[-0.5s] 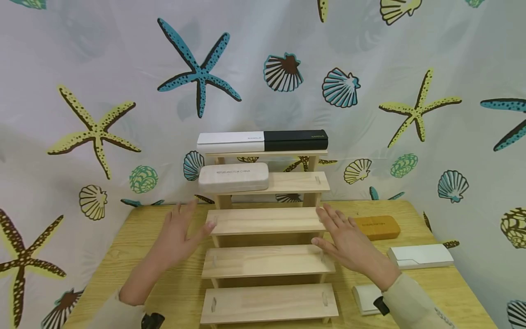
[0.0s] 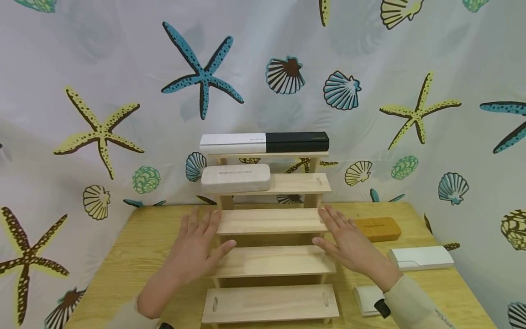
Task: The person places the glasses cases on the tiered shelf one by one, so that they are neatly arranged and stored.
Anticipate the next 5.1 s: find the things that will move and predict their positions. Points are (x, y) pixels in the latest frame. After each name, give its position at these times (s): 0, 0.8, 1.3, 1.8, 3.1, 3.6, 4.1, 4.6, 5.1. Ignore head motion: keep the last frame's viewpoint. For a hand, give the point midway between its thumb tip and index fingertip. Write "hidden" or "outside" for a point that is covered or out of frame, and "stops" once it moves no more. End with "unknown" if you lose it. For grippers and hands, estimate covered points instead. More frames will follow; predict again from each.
orange glasses case: (376, 229) (376, 229) (373, 229) (373, 229) (368, 230) (366, 229) (369, 215) (370, 203) (371, 191)
right hand: (299, 216) (357, 208) (363, 217) (365, 222) (357, 226) (355, 227) (358, 214) (358, 203) (362, 192)

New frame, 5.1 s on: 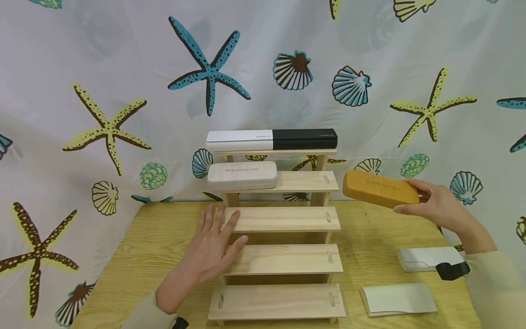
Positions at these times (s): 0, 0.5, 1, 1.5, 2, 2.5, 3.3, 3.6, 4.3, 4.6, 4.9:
orange glasses case: (381, 190) (364, 183) (344, 180) (330, 178) (321, 177) (316, 176) (313, 175) stops
right hand: (370, 191) (355, 184) (337, 180) (322, 178) (316, 175) (312, 173) (307, 171) (307, 172) (312, 169) (326, 178) (347, 199)

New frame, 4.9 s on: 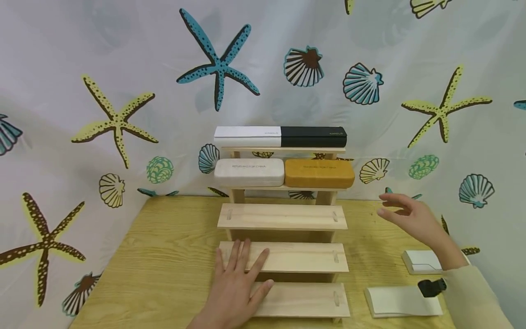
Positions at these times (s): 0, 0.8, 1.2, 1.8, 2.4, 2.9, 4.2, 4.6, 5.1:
cream glasses case with wavy flap: (404, 301) (404, 301) (404, 301) (403, 301) (403, 301) (403, 302) (397, 249) (370, 231) (329, 216)
right hand: (354, 199) (385, 250) (391, 268) (389, 280) (388, 284) (387, 288) (381, 243) (357, 226) (322, 213)

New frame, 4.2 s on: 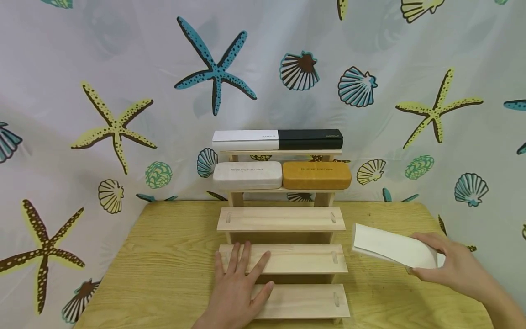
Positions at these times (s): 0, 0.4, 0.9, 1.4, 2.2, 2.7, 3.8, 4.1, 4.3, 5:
cream glasses case with wavy flap: (394, 248) (367, 231) (327, 217) (295, 211) (269, 213) (260, 214) (254, 216) stops
right hand: (379, 243) (355, 227) (320, 215) (293, 209) (269, 209) (261, 210) (256, 210) (257, 209) (264, 208) (310, 211)

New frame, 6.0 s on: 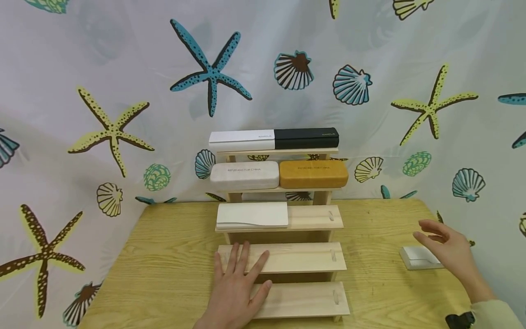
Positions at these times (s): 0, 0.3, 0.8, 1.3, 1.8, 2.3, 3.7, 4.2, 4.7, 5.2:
white angular glasses case: (428, 258) (428, 258) (428, 258) (436, 256) (434, 256) (433, 257) (419, 256) (413, 252) (406, 239) (399, 227)
right hand: (388, 221) (404, 227) (422, 234) (420, 237) (416, 238) (411, 241) (402, 248) (399, 247) (394, 235) (388, 224)

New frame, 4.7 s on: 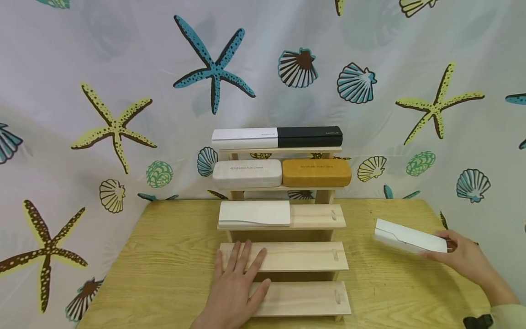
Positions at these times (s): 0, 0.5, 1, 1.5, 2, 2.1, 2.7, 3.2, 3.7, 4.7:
white angular glasses case: (410, 239) (404, 227) (393, 222) (374, 218) (356, 216) (353, 216) (343, 214) (337, 214) (331, 214) (326, 214)
right hand: (397, 235) (391, 224) (381, 219) (364, 214) (349, 211) (346, 211) (337, 210) (332, 209) (327, 209) (322, 209)

